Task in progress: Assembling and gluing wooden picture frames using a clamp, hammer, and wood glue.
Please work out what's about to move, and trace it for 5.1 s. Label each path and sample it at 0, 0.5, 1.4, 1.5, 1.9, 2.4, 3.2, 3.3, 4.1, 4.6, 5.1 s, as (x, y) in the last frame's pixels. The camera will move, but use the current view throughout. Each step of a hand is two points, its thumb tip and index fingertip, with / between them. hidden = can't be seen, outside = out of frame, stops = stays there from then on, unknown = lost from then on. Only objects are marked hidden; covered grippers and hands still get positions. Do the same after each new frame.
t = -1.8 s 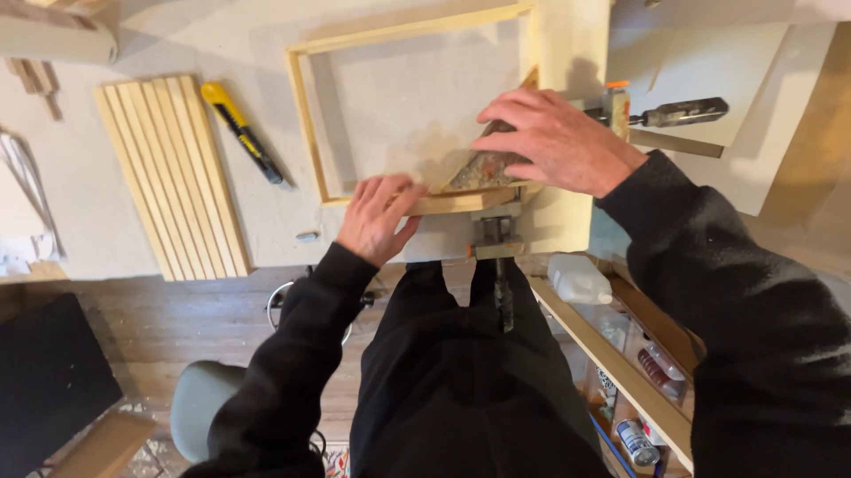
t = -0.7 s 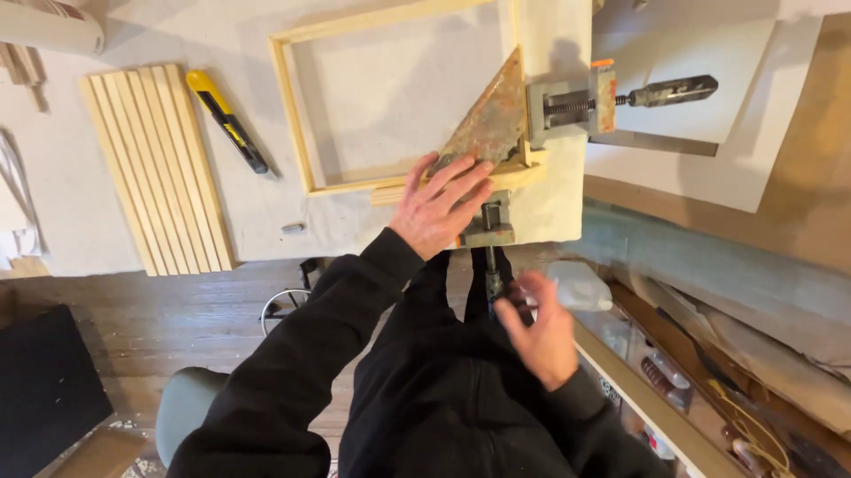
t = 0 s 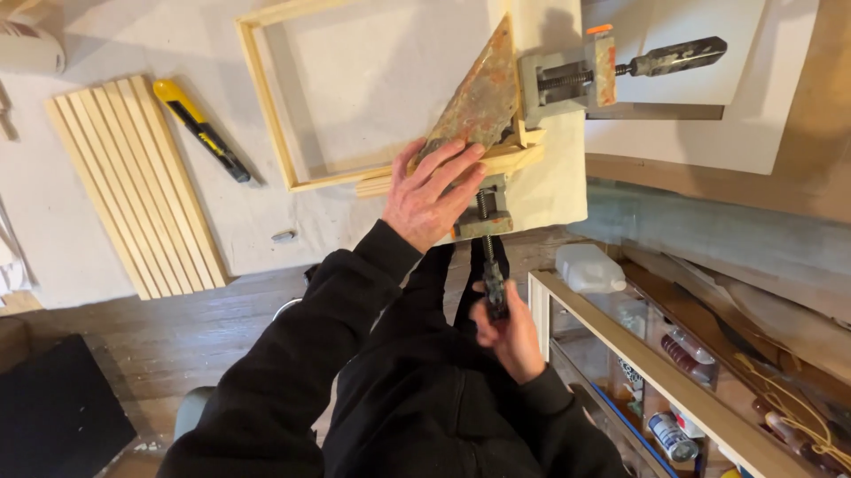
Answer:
black clamp screw handle: (495, 292) (496, 284) (498, 283) (496, 281) (487, 269) stops
short mitred wooden strip: (452, 171) (456, 169) (462, 163) (462, 165) (435, 159) (437, 159) (434, 156) (432, 156) (427, 155) stops
left hand: (470, 187)/(480, 167) (474, 186)/(485, 166) (479, 181)/(490, 161) (481, 179)/(492, 158) (511, 177)/(521, 138) (515, 174)/(529, 124) (514, 167)/(524, 123) (512, 166)/(523, 122) stops
right hand: (509, 287)/(484, 284) (508, 290)/(490, 283) (509, 270)/(482, 278) (511, 266)/(481, 281) (580, 93)/(567, 84) outside (668, 79)/(656, 59) (667, 76)/(656, 71) (672, 87)/(673, 52) (674, 47)/(655, 72) (676, 46)/(666, 70)

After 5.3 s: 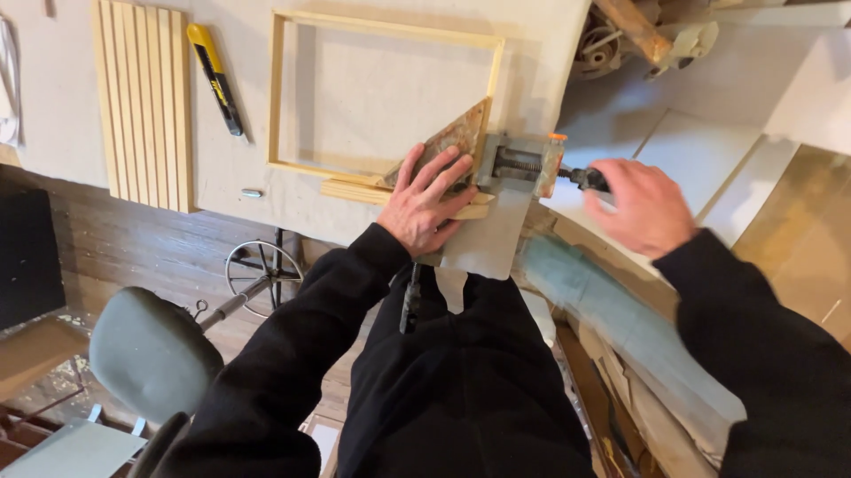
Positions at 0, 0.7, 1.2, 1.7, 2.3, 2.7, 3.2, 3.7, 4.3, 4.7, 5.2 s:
black clamp screw handle: (410, 307) (410, 307) (429, 318) (436, 314) (431, 327) (427, 339) (427, 339) (427, 339) (427, 339) hidden hidden
short mitred wooden strip: (388, 195) (384, 205) (479, 214) (475, 214) (456, 210) (409, 210) (399, 214) stops
left hand: (456, 224)/(472, 192) (454, 227)/(470, 192) (464, 221)/(484, 187) (459, 221)/(481, 191) (440, 216)/(475, 174) (342, 192)/(360, 183) (345, 190)/(366, 184) (343, 190)/(363, 185) (338, 192)/(358, 188) stops
right hand: (593, 186)/(597, 173) (576, 194)/(598, 192) (442, 312)/(415, 310) (427, 311)/(433, 308) (400, 234)/(484, 228) (402, 233)/(481, 218) (410, 239)/(467, 229) (406, 245)/(462, 233) (408, 245)/(462, 236) (473, 221)/(491, 227) (479, 222)/(479, 224)

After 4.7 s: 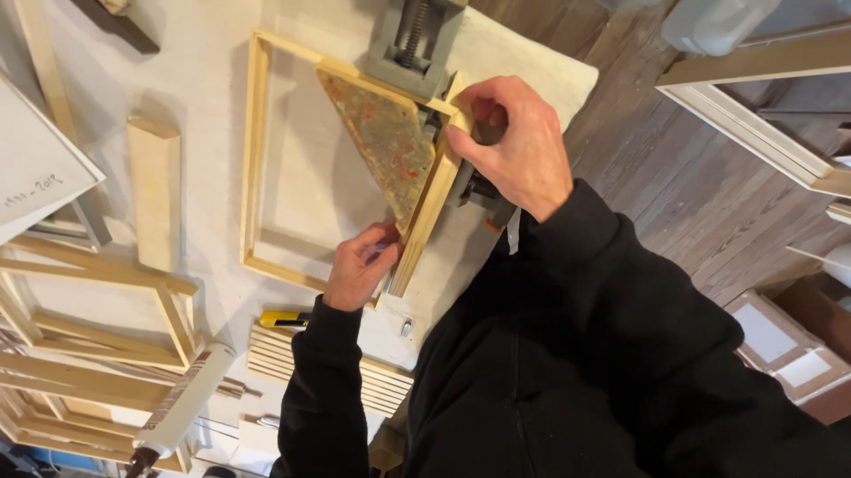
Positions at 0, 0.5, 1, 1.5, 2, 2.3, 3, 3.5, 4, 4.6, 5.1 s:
short mitred wooden strip: (428, 206) (432, 203) (433, 202) (426, 205) (434, 202) (435, 200) (424, 207) (420, 205) (423, 205) (422, 205) (455, 160)
left hand: (398, 247)/(404, 223) (399, 247)/(405, 224) (397, 246)/(403, 226) (395, 247)/(402, 232) (396, 246)/(403, 232) (397, 247)/(405, 231) (394, 248)/(402, 232) (393, 247)/(400, 229) (392, 249)/(399, 228) (391, 249)/(400, 232) (444, 182)/(432, 143)
right hand: (456, 124)/(475, 97) (464, 113)/(473, 108) (495, 115)/(475, 109) (505, 109)/(512, 124) (478, 124)/(502, 94) (478, 123)/(499, 93) (518, 152)/(539, 117) (576, 228)/(581, 195) (572, 230)/(572, 193) (581, 202)/(570, 236) (577, 200)/(563, 242)

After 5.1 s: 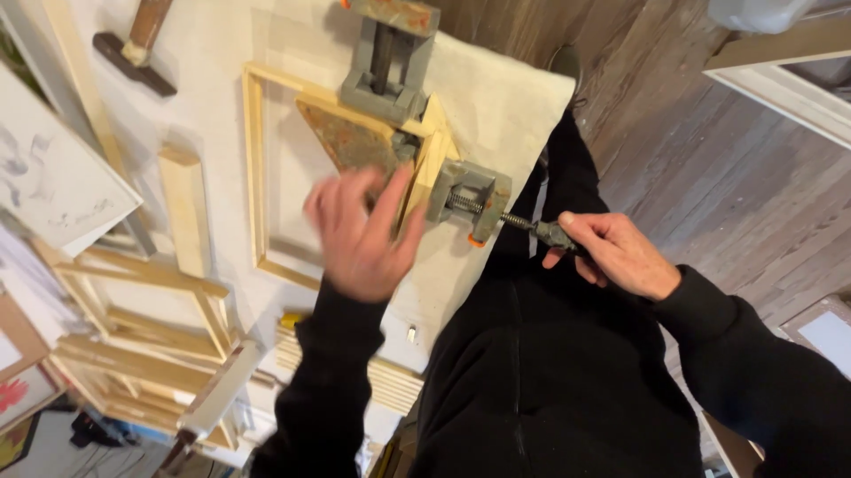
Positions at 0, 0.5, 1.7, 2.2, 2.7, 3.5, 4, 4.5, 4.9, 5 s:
small strip of brad nails: (412, 333) (412, 333) (412, 333) (412, 333) (423, 338) (496, 459) (496, 462) (504, 461) (512, 438) (513, 433)
black clamp screw handle: (558, 239) (555, 232) (572, 191) (559, 208) (553, 253) stops
short mitred wooden strip: (425, 186) (404, 219) (421, 209) stops
left hand: (416, 207)/(400, 171) (434, 140)/(409, 106) (587, 154)/(603, 167) (564, 165)/(571, 171) (444, 290)/(428, 286) (516, 397)/(509, 376) (514, 410)/(505, 394) (517, 422)/(507, 404) (522, 411)/(518, 391) (526, 410)/(523, 392)
right hand: (567, 219)/(555, 261) (561, 213)/(546, 245) outside outside (463, 110)/(442, 97) (513, 388)/(496, 396) (513, 347)/(521, 348) (517, 417)/(493, 425) (524, 423)/(506, 432) (523, 419)/(506, 429)

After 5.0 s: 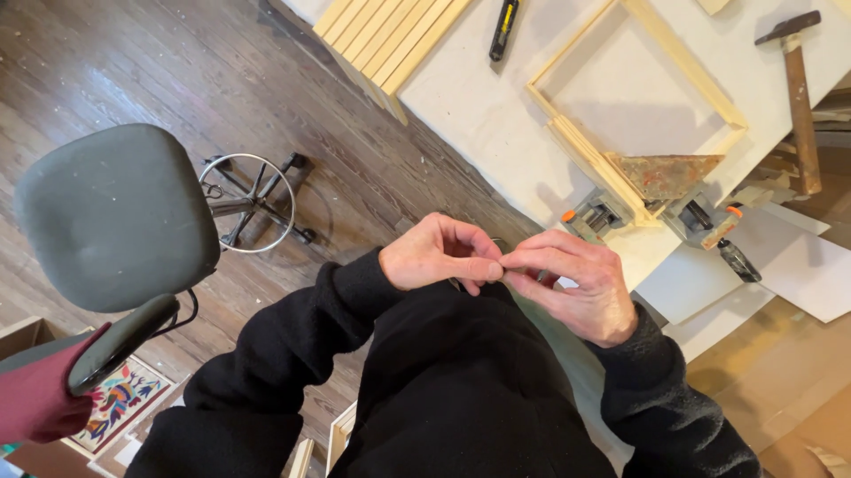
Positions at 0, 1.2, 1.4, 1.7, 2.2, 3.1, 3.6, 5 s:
wooden-handled hammer: (798, 90) (798, 90) (798, 90) (798, 90) (776, 138) (737, 226) (734, 237) (744, 316)
small strip of brad nails: (500, 266) (507, 138) stops
single small nail: (505, 267) (646, 281) (699, 283) (708, 277) (678, 243) stops
left hand: (492, 271)/(500, 268) (564, 189)/(569, 174) (693, 286)/(702, 277) (692, 279)/(708, 273) (668, 248)/(676, 245) (665, 249)/(673, 242) (662, 249)/(671, 240) (663, 242)/(664, 243)
right hand: (510, 278)/(507, 259) (649, 292)/(651, 282) (699, 292)/(703, 280) (713, 283)/(715, 273) (809, 196)/(813, 200) (680, 246)/(700, 255) (682, 247)/(698, 255) (675, 369)/(703, 342)

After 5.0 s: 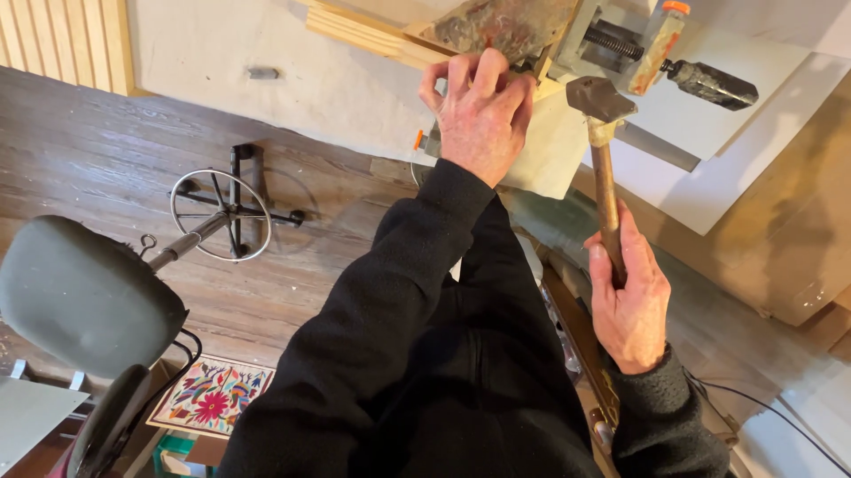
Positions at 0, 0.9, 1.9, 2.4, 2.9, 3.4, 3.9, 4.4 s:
wooden-handled hammer: (604, 166) (587, 153) (701, 177) (808, 230) (617, 147) (583, 140) (652, 147) (697, 132)
left hand: (527, 89)/(523, 90) (527, 98)/(526, 93) (533, 106)/(532, 76) (540, 67)/outside (534, 98)/outside (525, 98)/outside (536, 93)/outside (525, 104)/outside
right hand: (599, 248)/(622, 198) (590, 235)/(613, 184) (645, 290)/(640, 276) (698, 333)/(692, 309) (604, 257)/(610, 252) (599, 238)/(605, 245) (607, 248)/(615, 248) (665, 245)/(660, 234)

